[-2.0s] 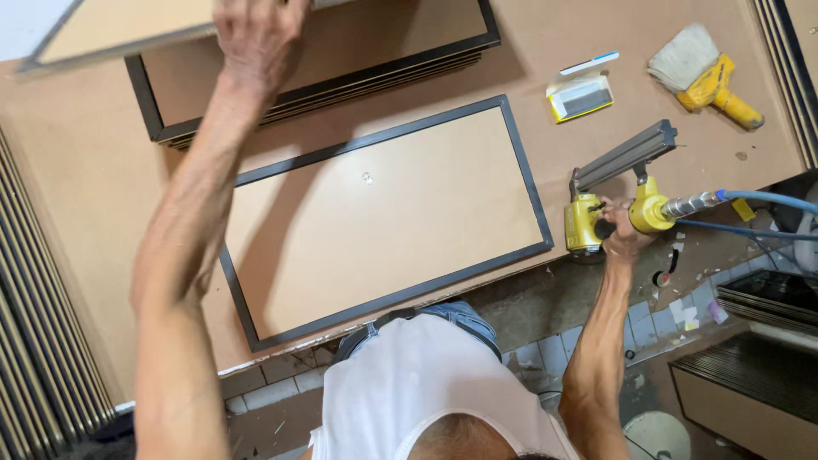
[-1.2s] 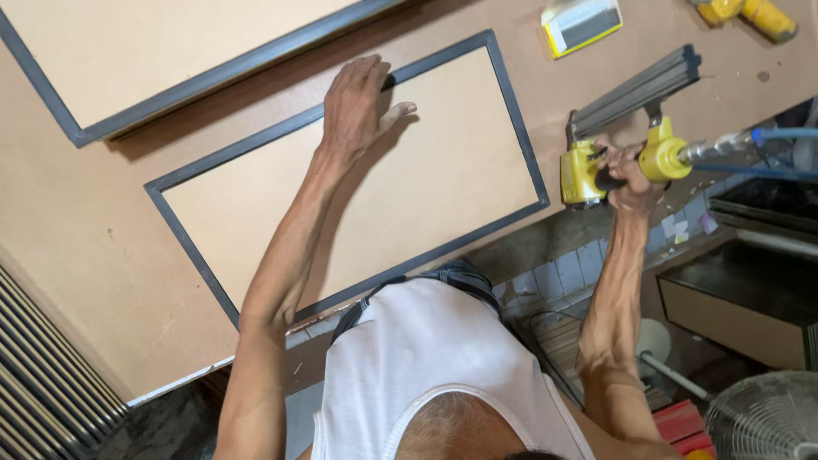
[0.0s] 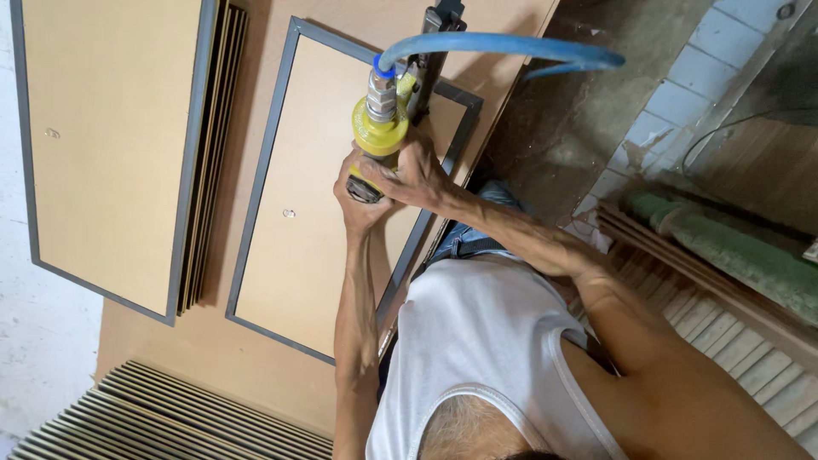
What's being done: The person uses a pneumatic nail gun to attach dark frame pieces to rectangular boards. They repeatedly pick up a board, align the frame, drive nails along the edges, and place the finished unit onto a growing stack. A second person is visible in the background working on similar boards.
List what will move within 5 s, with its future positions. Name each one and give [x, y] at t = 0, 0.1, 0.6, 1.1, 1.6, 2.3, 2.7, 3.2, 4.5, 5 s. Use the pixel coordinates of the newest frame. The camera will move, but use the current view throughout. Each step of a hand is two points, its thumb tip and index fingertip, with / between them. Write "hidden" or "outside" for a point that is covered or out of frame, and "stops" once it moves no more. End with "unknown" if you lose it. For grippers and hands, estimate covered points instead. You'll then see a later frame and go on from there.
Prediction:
yellow pneumatic nail gun: [394, 112] [389, 113] [389, 119] [374, 118] [312, 91] [369, 97] [393, 55] [336, 80] [283, 211] [289, 213]
dark-framed rectangular board: [343, 204] [343, 204] [343, 204] [343, 204] [343, 204] [354, 194] [360, 217] [364, 223] [345, 223] [348, 217]
left hand: [392, 187]/[366, 146] [390, 187]/[363, 147] [390, 188]/[363, 153] [383, 180]/[354, 154] [337, 159]/[310, 134] [314, 196]/[276, 186] [296, 195]/[279, 199] [300, 184]/[290, 197] [284, 222]/[268, 227] [285, 215]/[270, 221]
right hand: [362, 165]/[364, 141] [360, 167]/[363, 142] [357, 173]/[361, 146] [345, 171]/[347, 145] [288, 142]/[288, 110] [364, 140]/[351, 111] [394, 63]/[401, 50] [343, 88]/[343, 79] [302, 219]/[285, 212] [312, 221]/[294, 217]

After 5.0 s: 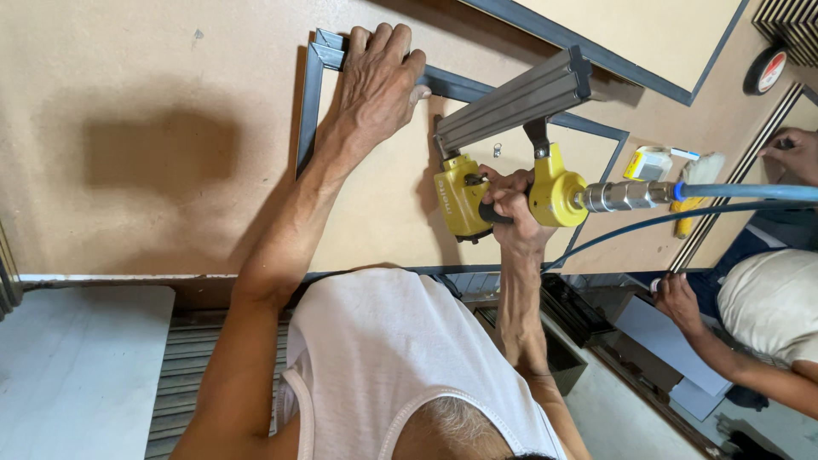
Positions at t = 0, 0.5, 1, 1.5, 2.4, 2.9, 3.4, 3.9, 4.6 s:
yellow pneumatic nail gun: [511, 172] [468, 127] [435, 75] [423, 162] [524, 71] [578, 7] [532, 171] [453, 267] [479, 280]
dark-framed rectangular board: [441, 179] [421, 184] [395, 202] [370, 214] [393, 213] [429, 209] [414, 203] [383, 205] [413, 208]
left hand: [429, 93]/[414, 64] [326, 204]/[284, 168] [322, 203]/[296, 183] [322, 199]/[296, 183] [362, 229]/[324, 202] [371, 238]/[342, 198] [377, 241]/[354, 203] [387, 246]/[361, 208] [392, 247]/[367, 206]
right hand: [507, 200]/[517, 187] [477, 155]/[484, 148] [455, 104]/[455, 98] [443, 188]/[446, 184] [535, 98]/[537, 94] [594, 38]/[596, 18] [538, 192]/[545, 173] [475, 294]/[474, 277] [509, 311]/[489, 288]

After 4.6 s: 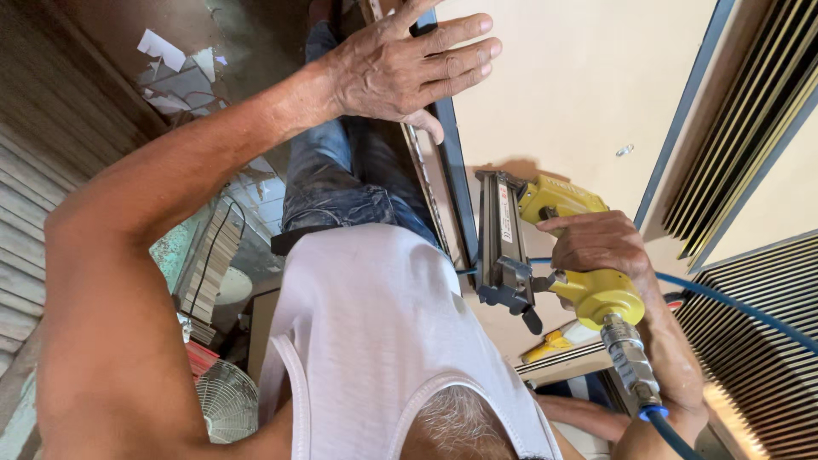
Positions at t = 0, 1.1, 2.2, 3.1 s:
yellow pneumatic nail gun: [552, 245] [542, 318] [493, 322] [494, 324]
dark-framed rectangular board: [569, 115] [555, 205] [780, 148] outside
left hand: [423, 141]/[483, 69] [462, 201]/[484, 191] [792, 257]/outside outside
right hand: [543, 302]/[563, 261] [547, 361]/[564, 340] [492, 321]/[496, 327] [492, 321]/[493, 326]

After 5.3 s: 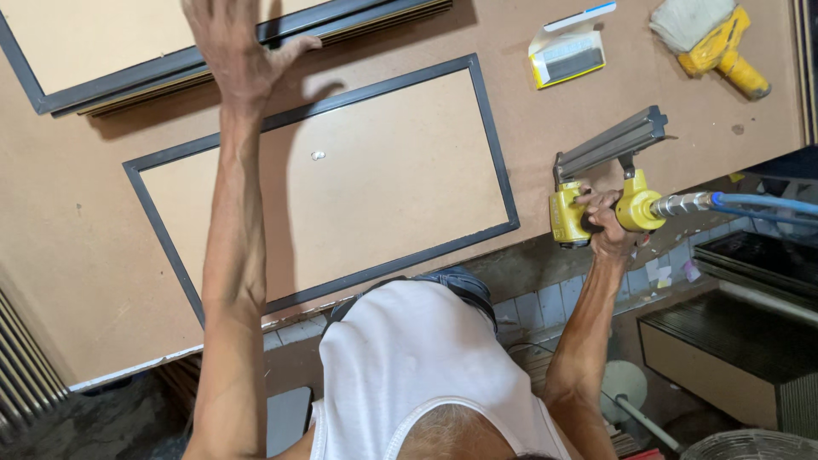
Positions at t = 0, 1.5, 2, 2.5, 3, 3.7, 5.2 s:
yellow pneumatic nail gun: [606, 192] [530, 303] [480, 228] [466, 203] [452, 191] [448, 170] [509, 167]
dark-framed rectangular board: [173, 26] outside stops
left hand: [314, 51]/outside [385, 122]/[361, 97] [391, 222]/[388, 156] [408, 237]/[420, 189] [395, 228]/[401, 184] [400, 212]/[397, 164] [298, 139]/[283, 133]
right hand: [599, 210]/[614, 196] [536, 332]/[542, 311] [445, 233]/[452, 218] [439, 211]/[446, 200] [427, 210]/[439, 196] [415, 189]/[427, 172] [502, 166]/[515, 160]

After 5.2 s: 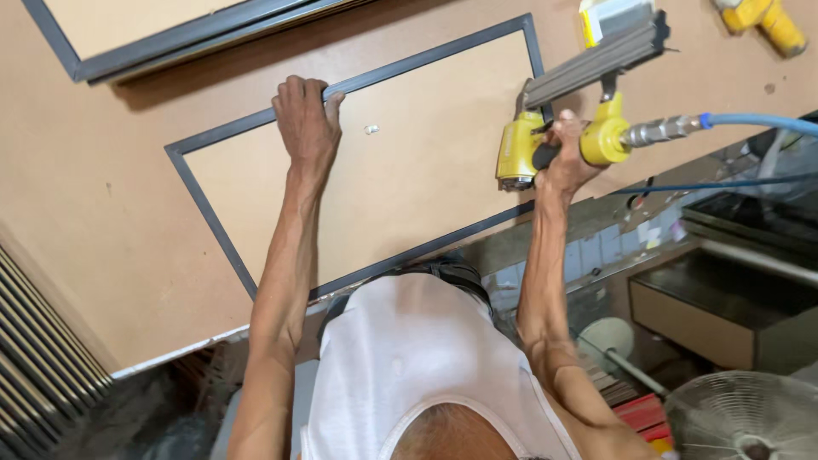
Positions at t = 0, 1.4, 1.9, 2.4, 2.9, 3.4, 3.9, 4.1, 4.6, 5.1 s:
yellow pneumatic nail gun: [569, 121] [471, 98] [388, 111] [377, 112] [356, 120] [253, 102] [238, 97] [245, 108] [281, 183] [297, 135]
dark-framed rectangular board: [371, 164] [400, 170] [393, 162] [394, 159] [374, 155] [354, 165] [345, 161] stops
left hand: [341, 97]/[326, 89] [376, 83]/[352, 74] [321, 106]/[297, 94] [325, 103]/[300, 94] [297, 199]/[238, 188] [289, 243]/[246, 236] [283, 243]/[247, 235] [282, 241]/[246, 234] [280, 229]/[247, 225] [281, 235]/[244, 231]
right hand: [563, 120]/[575, 114] [481, 111]/[485, 104] [392, 121]/[395, 113] [381, 124]/[386, 116] [378, 134]/[368, 122] [277, 111]/[270, 108] [263, 103]/[256, 106] [272, 119]/[272, 123] [307, 188]/[303, 191] [330, 145]/[320, 135]

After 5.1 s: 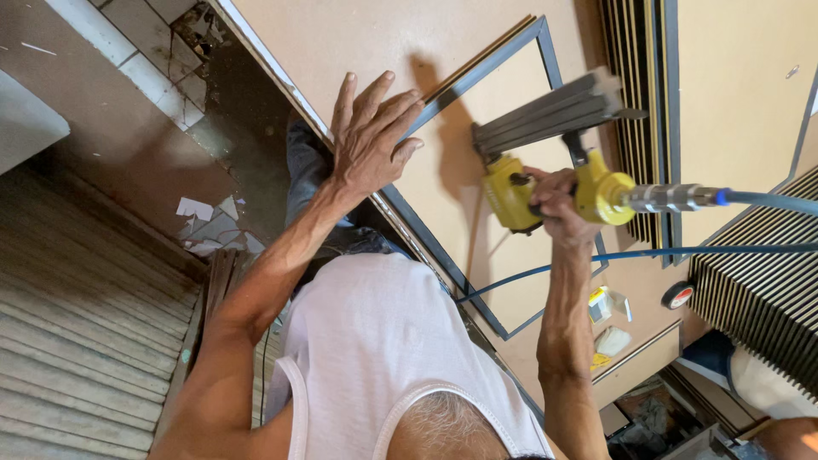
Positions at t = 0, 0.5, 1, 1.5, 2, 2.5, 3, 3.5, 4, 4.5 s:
yellow pneumatic nail gun: [550, 169] [639, 158] [635, 190] [498, 262] [485, 263] [494, 267] [535, 332] [548, 315] [549, 314] [565, 335]
dark-framed rectangular board: [492, 185] [497, 205] [495, 199] [500, 189] [502, 181] [497, 183] [514, 234] [528, 238] [525, 238] [514, 237]
left hand: [420, 146]/[418, 105] [396, 222]/[428, 162] [400, 227]/[433, 164] [410, 230]/[440, 169] [411, 237]/[441, 171] [408, 231]/[440, 169] [446, 280]/[474, 233] [449, 290]/[481, 247] [452, 295]/[481, 251] [445, 283]/[471, 250]
right hand: [548, 200]/[559, 193] [635, 181]/[648, 164] [626, 215]/[636, 214] [508, 283]/[520, 277] [508, 269]/[498, 260] [498, 292]/[500, 282] [553, 362]/[557, 352] [627, 358]/[624, 340] [643, 371]/[636, 353] [555, 343]/[560, 339]

